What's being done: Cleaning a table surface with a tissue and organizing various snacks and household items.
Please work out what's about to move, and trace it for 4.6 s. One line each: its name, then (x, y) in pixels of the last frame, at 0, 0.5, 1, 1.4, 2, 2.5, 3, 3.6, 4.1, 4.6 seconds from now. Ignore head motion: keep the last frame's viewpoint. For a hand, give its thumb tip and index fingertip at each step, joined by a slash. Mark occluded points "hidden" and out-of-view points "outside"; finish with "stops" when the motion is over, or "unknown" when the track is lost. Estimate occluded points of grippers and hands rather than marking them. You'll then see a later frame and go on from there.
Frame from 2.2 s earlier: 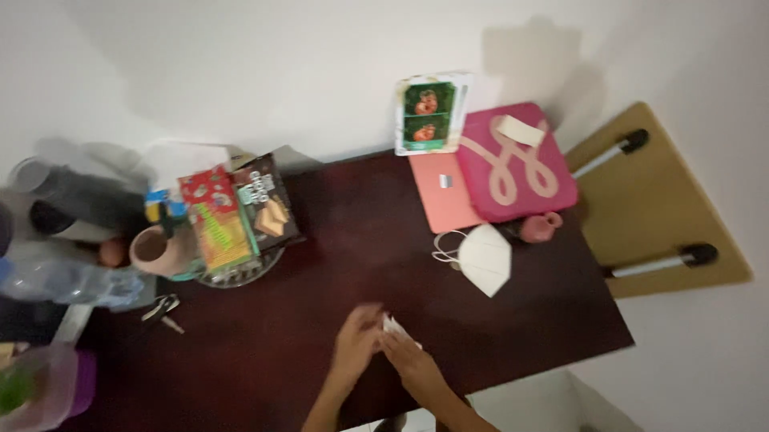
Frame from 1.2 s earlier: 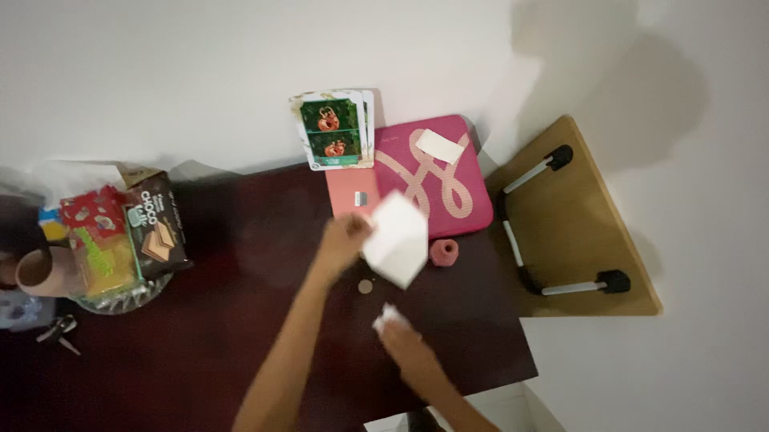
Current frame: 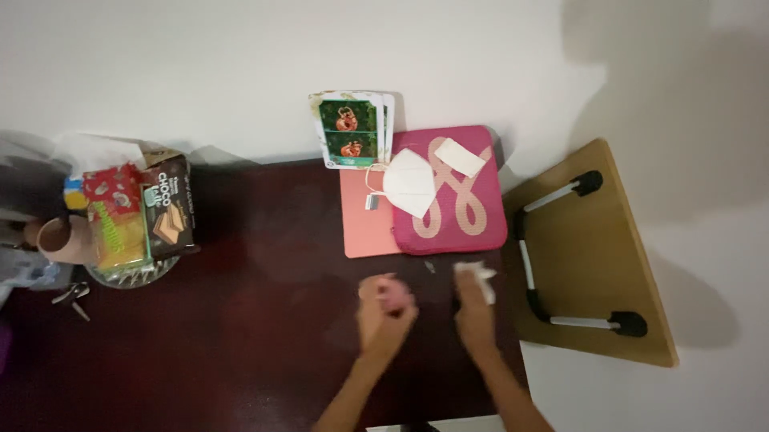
white tissue: (477, 277) (364, 321) (410, 285) (415, 261) (446, 275) (456, 280) (343, 355) (328, 309) stops
small pink vase: (390, 294) (279, 321) (369, 323) (371, 324) (371, 320) (359, 332) (324, 364) outside outside outside
left hand: (407, 299)/(398, 290) (305, 319)/(283, 306) (371, 350)/(371, 301) (372, 350)/(372, 301) (376, 348)/(377, 301) (374, 331)/(358, 297) (326, 354)/(329, 344) outside outside outside
right hand: (470, 314)/(460, 271) (358, 348)/(343, 332) (407, 306)/(387, 286) (408, 279)/(394, 267) (454, 299)/(432, 279) (455, 298)/(446, 278) (338, 357)/(327, 346) (312, 297)/(327, 275) (73, 319)/(76, 276) (97, 277)/(124, 264)

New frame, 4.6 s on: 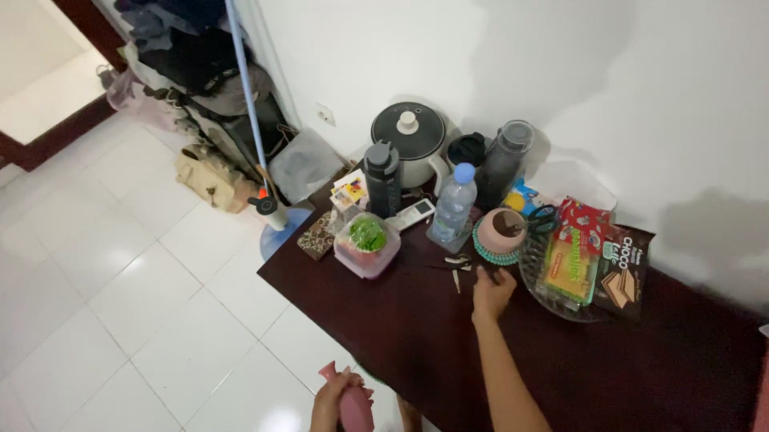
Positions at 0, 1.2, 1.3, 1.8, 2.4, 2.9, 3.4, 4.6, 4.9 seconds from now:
small pink vase: (351, 403) (344, 373) (343, 371) (373, 357) (399, 353) (398, 350) (382, 354) (363, 359) (352, 364)
pale pink ceramic pot: (502, 232) (503, 233) (500, 235) (472, 267) (425, 314) (422, 311) (406, 313) (380, 312) (366, 315)
black-handled scissors: (538, 221) (529, 248) (526, 252) (503, 283) (463, 319) (525, 304) (533, 245) (532, 255) (532, 255)
left hand: (351, 369)/(360, 383) (351, 343)/(355, 347) (350, 338)/(352, 350) (390, 326)/(385, 303) (421, 320)/(416, 308) (418, 314)/(412, 311) (398, 315)/(393, 315) (373, 316)/(375, 314) (359, 319)/(359, 318)
right hand: (484, 267)/(500, 268) (508, 241)/(498, 246) (501, 246)/(493, 249) (473, 288)/(476, 285) (446, 326)/(453, 319) (528, 309)/(540, 305) (521, 273)/(522, 263) (470, 247)/(471, 240) (477, 261)/(492, 261)

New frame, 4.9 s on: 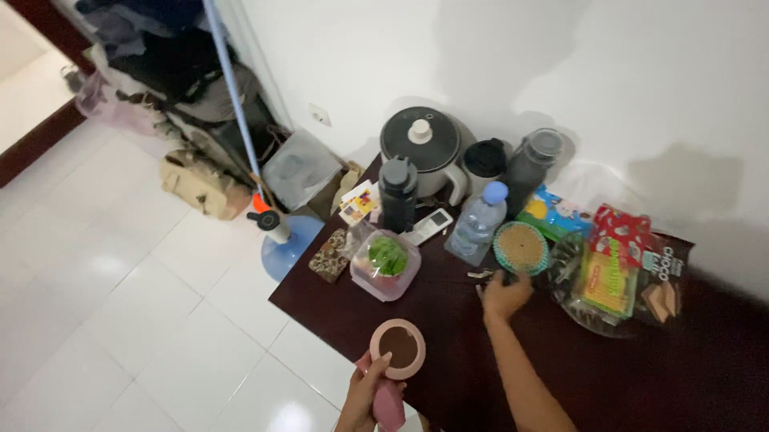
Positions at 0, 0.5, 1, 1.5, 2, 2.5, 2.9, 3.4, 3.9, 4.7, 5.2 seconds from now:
small pink vase: (387, 403) (376, 413) (376, 410) (368, 399) (388, 376) (390, 384) (381, 395) outside outside outside outside
pale pink ceramic pot: (398, 349) (385, 359) (387, 355) (377, 346) (402, 329) stops
woven coaster with teal rim: (520, 247) (524, 246) (517, 254) (422, 338) (416, 337) (412, 335) stops
left hand: (390, 354)/(387, 348) (377, 364)/(376, 355) (378, 360)/(379, 356) (367, 353)/(374, 357) (393, 336)/(390, 339) (401, 338)/(406, 339) (381, 349)/(380, 359) (444, 385)/(445, 391) (502, 404)/(501, 403) (552, 425)/(550, 425) (571, 425)/(568, 425)
right hand: (500, 270)/(516, 269) (526, 249)/(528, 276) (522, 259)/(527, 275) (437, 341)/(440, 341) (433, 340)/(439, 334) (435, 338)/(436, 327) (488, 387)/(498, 375) outside outside outside outside

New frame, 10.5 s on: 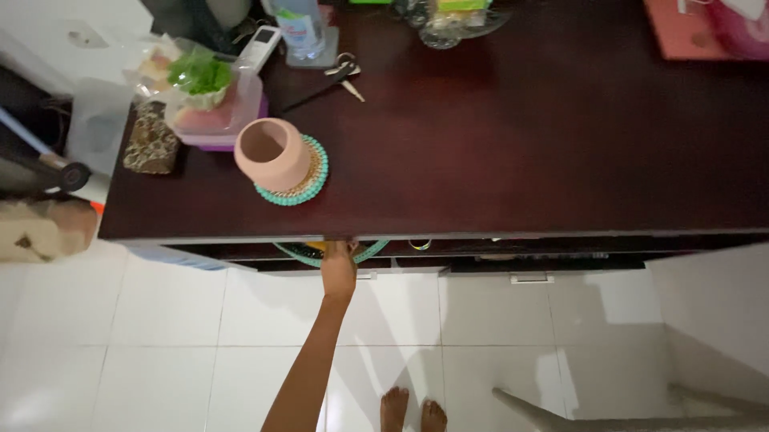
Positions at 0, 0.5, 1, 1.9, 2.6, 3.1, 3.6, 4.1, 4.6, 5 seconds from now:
white tissue: hidden hidden (515, 404) (664, 229) outside outside outside outside outside outside
left hand: (345, 251)/(345, 244) (341, 247)/(341, 253) (355, 299)/(330, 263) (446, 367)/(419, 355) outside outside outside outside outside outside

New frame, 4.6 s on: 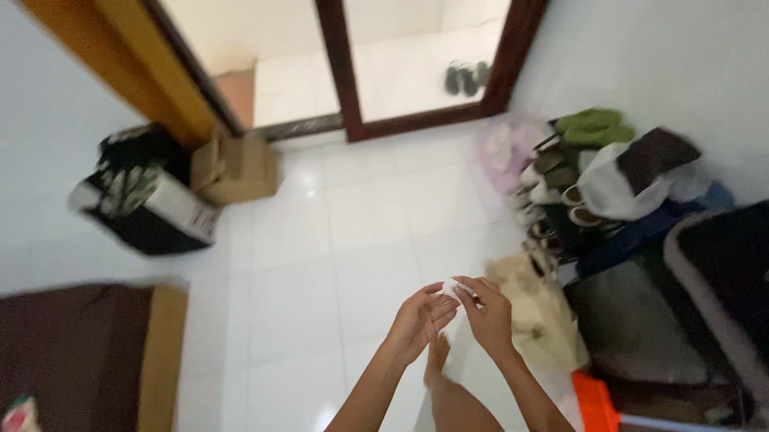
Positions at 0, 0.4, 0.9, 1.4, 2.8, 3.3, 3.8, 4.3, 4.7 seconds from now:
white tissue: (454, 289) (503, 193) (515, 125) hidden hidden hidden hidden hidden hidden
left hand: (438, 296)/(441, 287) (479, 180)/(481, 182) (470, 96)/(474, 103) (504, 93)/(506, 100) outside outside outside outside outside
right hand: (458, 290)/(453, 280) (504, 187)/(511, 191) (522, 125)/(523, 126) (518, 200)/(518, 206) outside (106, 422)/(98, 409) outside outside outside

